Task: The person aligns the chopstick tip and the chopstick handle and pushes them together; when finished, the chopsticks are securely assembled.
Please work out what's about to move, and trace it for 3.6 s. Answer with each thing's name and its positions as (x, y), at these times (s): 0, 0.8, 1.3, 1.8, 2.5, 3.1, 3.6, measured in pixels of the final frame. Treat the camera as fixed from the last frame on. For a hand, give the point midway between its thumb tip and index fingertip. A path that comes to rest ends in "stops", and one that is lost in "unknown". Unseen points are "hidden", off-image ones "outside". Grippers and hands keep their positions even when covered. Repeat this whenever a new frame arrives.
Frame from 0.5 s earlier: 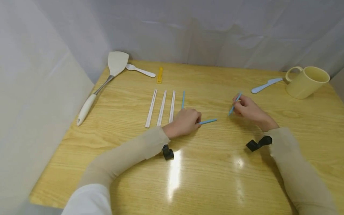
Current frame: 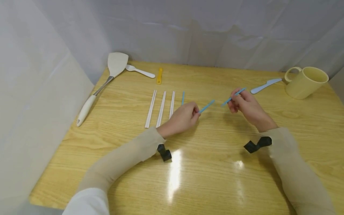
blue chopstick handle: (206, 107) (207, 108) (209, 110) (209, 111) (211, 129) (207, 130) (195, 120)
blue chopstick tip: (234, 97) (232, 90) (230, 93) (228, 94) (216, 102) (209, 101) (198, 96)
left hand: (194, 114) (195, 115) (196, 117) (196, 118) (206, 126) (204, 123) (194, 116)
right hand: (226, 97) (224, 91) (222, 95) (220, 97) (210, 104) (209, 102) (227, 87)

